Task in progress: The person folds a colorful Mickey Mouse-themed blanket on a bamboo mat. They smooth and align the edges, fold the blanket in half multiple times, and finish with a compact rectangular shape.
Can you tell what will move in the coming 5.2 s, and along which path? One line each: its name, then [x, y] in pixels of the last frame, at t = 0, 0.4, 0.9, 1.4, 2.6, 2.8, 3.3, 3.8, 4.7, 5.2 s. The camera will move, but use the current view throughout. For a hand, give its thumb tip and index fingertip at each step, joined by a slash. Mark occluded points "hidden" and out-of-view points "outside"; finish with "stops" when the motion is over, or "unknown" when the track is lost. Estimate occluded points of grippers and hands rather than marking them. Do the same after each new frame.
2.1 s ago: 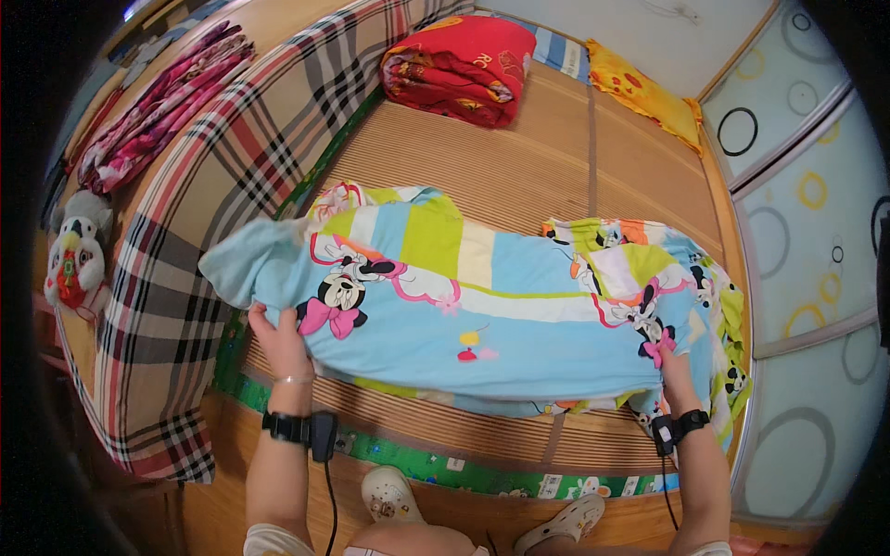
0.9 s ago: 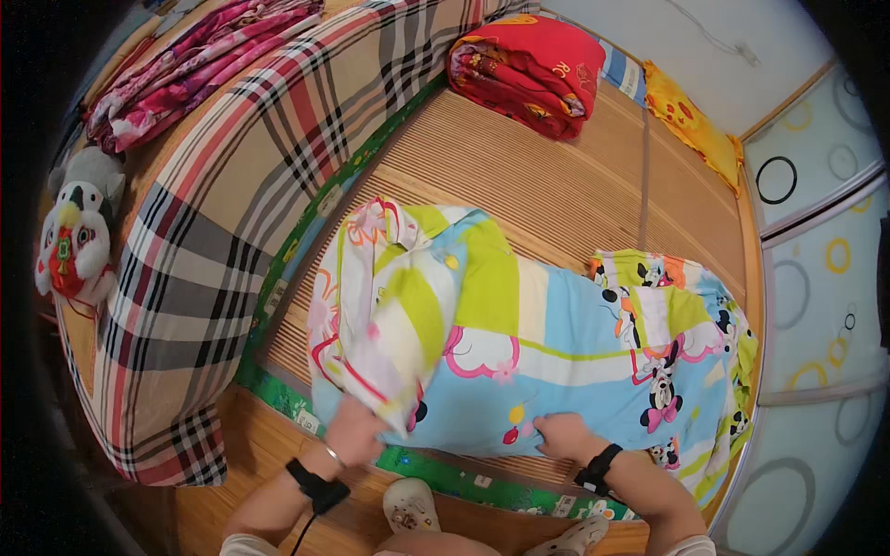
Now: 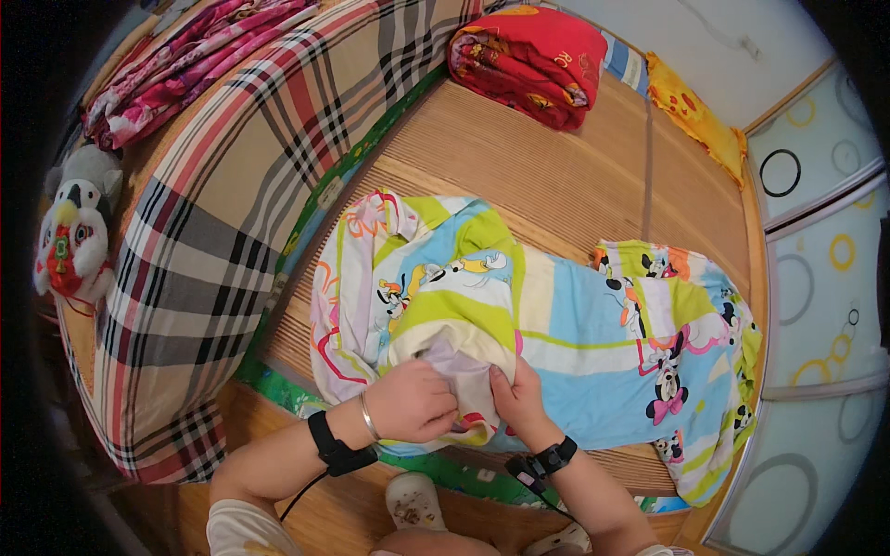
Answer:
colorful Mickey Mouse blanket: [556, 347] [559, 350] [574, 347] [556, 339] [562, 339] [561, 337] [571, 356] [568, 359] [550, 336] [544, 338]
left hand: [432, 411]/[433, 399] [408, 326]/[418, 312] [363, 375]/[379, 350] [369, 227]/[371, 208] [470, 294]/[468, 274] [512, 279]/[511, 256] [553, 281]/[551, 270] [554, 337]/[548, 319] [425, 223]/[423, 201] [352, 239]/[325, 222]
right hand: [493, 370]/[488, 352] [439, 411]/[448, 396] [490, 338]/[500, 287] [469, 402]/[456, 373] [536, 323]/[543, 293] [571, 295]/[583, 287] [567, 320]/[576, 315] [595, 279]/[615, 271] [570, 308]/[580, 289] [586, 342]/[596, 338]

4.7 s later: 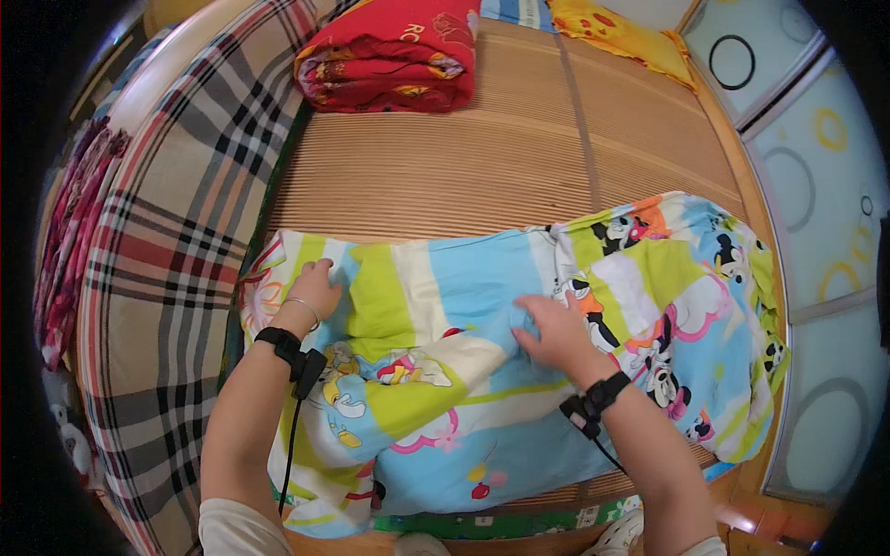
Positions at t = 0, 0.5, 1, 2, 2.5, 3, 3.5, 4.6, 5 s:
colorful Mickey Mouse blanket: [508, 361] [503, 365] [505, 373] [503, 348] [486, 362] [492, 354] [499, 361] [504, 377] [504, 375]
left hand: [334, 284]/[326, 260] [278, 327]/[253, 315] [324, 428]/[337, 431] [276, 391]/[280, 400] [277, 381]/[307, 376] [287, 456]/[292, 450] [288, 451]/[285, 437] [314, 342]/[314, 315] [294, 334]/[289, 327]
right hand: [519, 324]/[528, 294] [557, 350]/[569, 340] [581, 360]/[585, 342] [485, 432]/[472, 401] [549, 415]/[533, 394] [536, 462]/[520, 449] [501, 453]/[485, 440] [550, 336]/[551, 309] [582, 316]/[585, 300]

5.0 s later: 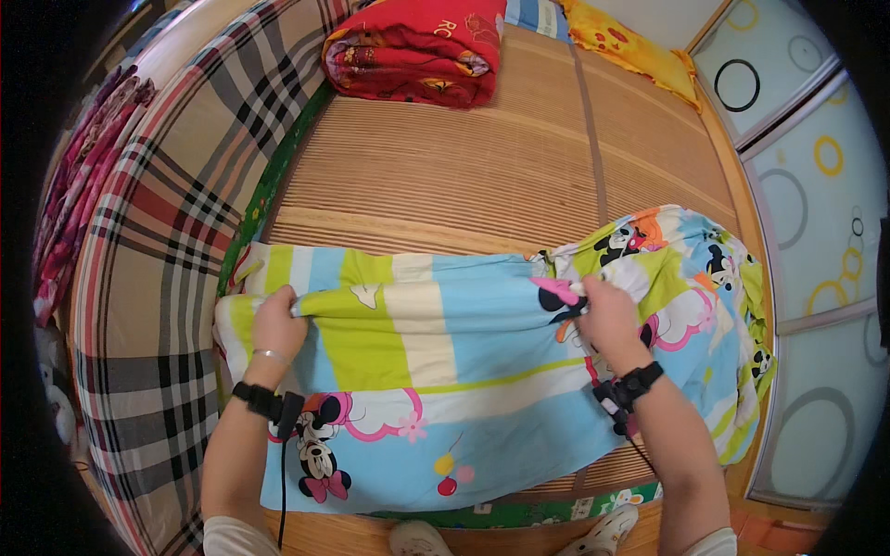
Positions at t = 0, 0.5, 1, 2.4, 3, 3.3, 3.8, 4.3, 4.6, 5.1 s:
colorful Mickey Mouse blanket: [508, 361] [503, 346] [506, 345] [616, 316] [592, 360] [633, 373] [616, 375] [687, 368] [684, 322] [601, 311]
left hand: [298, 310]/[294, 303] [356, 380]/[341, 334] [339, 441]/[349, 418] [541, 422]/[548, 387] [330, 429]/[325, 384] [542, 390]/[566, 351] [609, 427]/[618, 404] [655, 382]/[665, 367] [681, 312]/[700, 271] [545, 413]/[552, 367]
right hand: [584, 309]/[588, 294] [531, 367]/[531, 321] [564, 406]/[558, 383] [680, 376]/[690, 361] [623, 475]/[621, 455] [713, 400]/[723, 389] [681, 463]/[688, 447] [786, 401]/[788, 399] [771, 320]/[784, 303] [691, 366]/[688, 366]

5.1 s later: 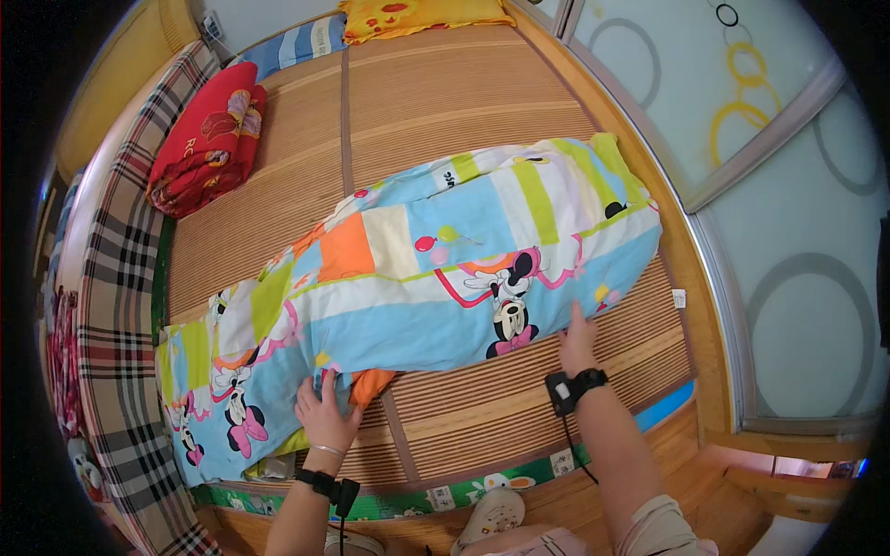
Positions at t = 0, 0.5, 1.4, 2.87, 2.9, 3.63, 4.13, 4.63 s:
colorful Mickey Mouse blanket: [403, 292] [407, 286] [400, 256] [360, 360] [360, 360] [347, 384] [360, 394] [373, 404]
left hand: [355, 410]/[326, 369] [323, 404]/[297, 360] [249, 387]/[232, 359] [255, 451]/[248, 423] [265, 464]/[258, 437] [231, 453]/[231, 443] [238, 417]/[235, 394] [300, 396]/[291, 372]
right hand: [563, 303]/[574, 301] [647, 234]/[665, 217] [610, 145]/[614, 142] [503, 349]/[506, 326] [471, 384]/[466, 360] [453, 443]/[427, 427] [446, 285]/[432, 268] [523, 365]/[521, 351]

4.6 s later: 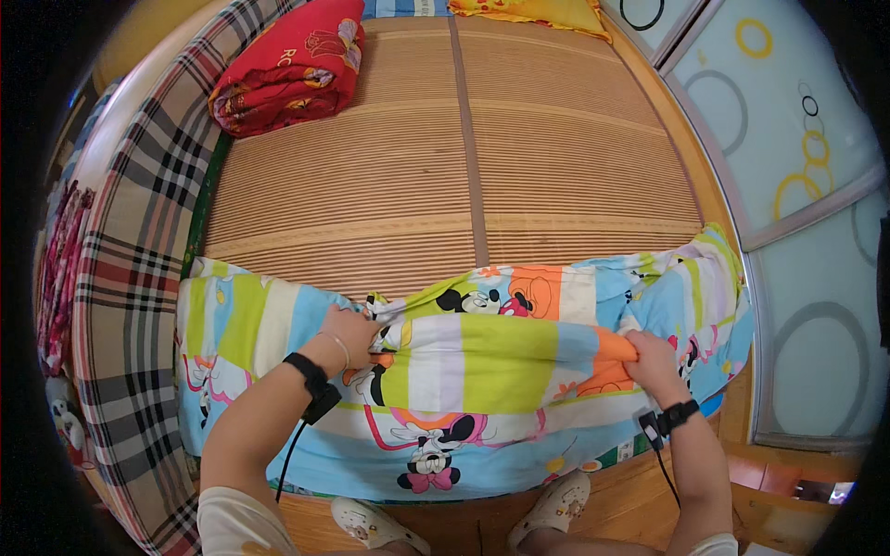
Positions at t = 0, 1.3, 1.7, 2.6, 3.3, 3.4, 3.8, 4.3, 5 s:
colorful Mickey Mouse blanket: [466, 382] [469, 376] [475, 307] [479, 300] [478, 323] [478, 324] [488, 327] [491, 329] [489, 312]
left hand: [382, 366]/[370, 336] [359, 359]/[358, 333] [293, 246]/[269, 217] [316, 376]/[324, 360] [341, 409]/[346, 378] [334, 399]/[338, 373] [322, 381]/[321, 364] [430, 438]/[420, 422] [492, 425]/[489, 386]
right hand: [626, 360]/[627, 346] [612, 312]/[619, 301] [658, 242]/[672, 216] [628, 345]/[623, 325] [590, 373]/[579, 345] [600, 355]/[587, 325] [658, 318]/[660, 298] [615, 380]/[626, 378] [606, 363]/[611, 357]

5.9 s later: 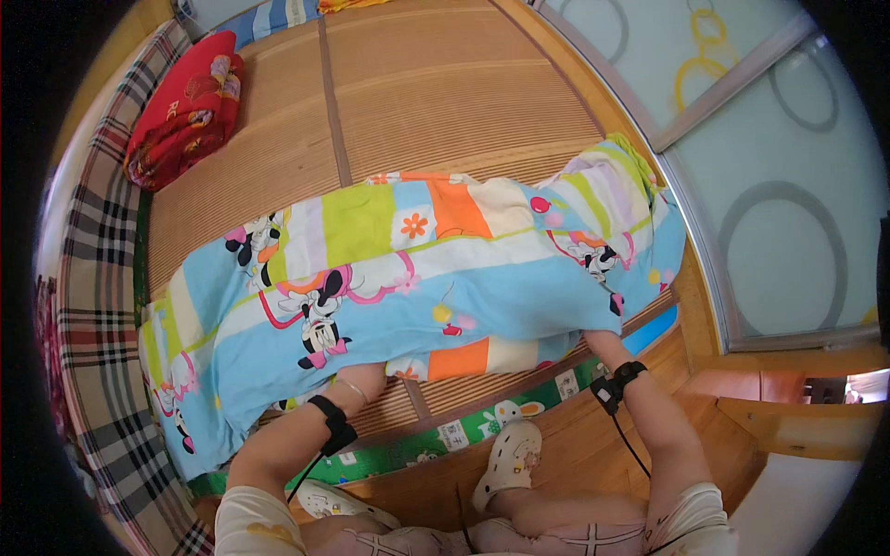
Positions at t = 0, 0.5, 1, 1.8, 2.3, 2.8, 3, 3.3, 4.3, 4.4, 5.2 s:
colorful Mickey Mouse blanket: [417, 278] [417, 267] [417, 288] [317, 319] [299, 328] [311, 332] [314, 334] [287, 320] [317, 314] [320, 313] [281, 303]
left hand: [387, 366]/[388, 352] [325, 352]/[327, 335] [383, 399]/[382, 379] [280, 428]/[280, 422] [207, 439]/[217, 430] [230, 441]/[244, 436] [208, 450]/[223, 442] [197, 444]/[210, 433] [223, 304]/[215, 284] [222, 296]/[217, 276] [192, 352]/[168, 342]
right hand: [573, 325]/[573, 311] [553, 322]/[554, 314] [572, 341]/[567, 319] [507, 321]/[498, 316] [392, 346]/[367, 336] [433, 374]/[405, 364] [435, 370]/[404, 362] [442, 283]/[423, 268] [360, 228]/[351, 216] [368, 245]/[360, 234] [306, 313]/[292, 282]

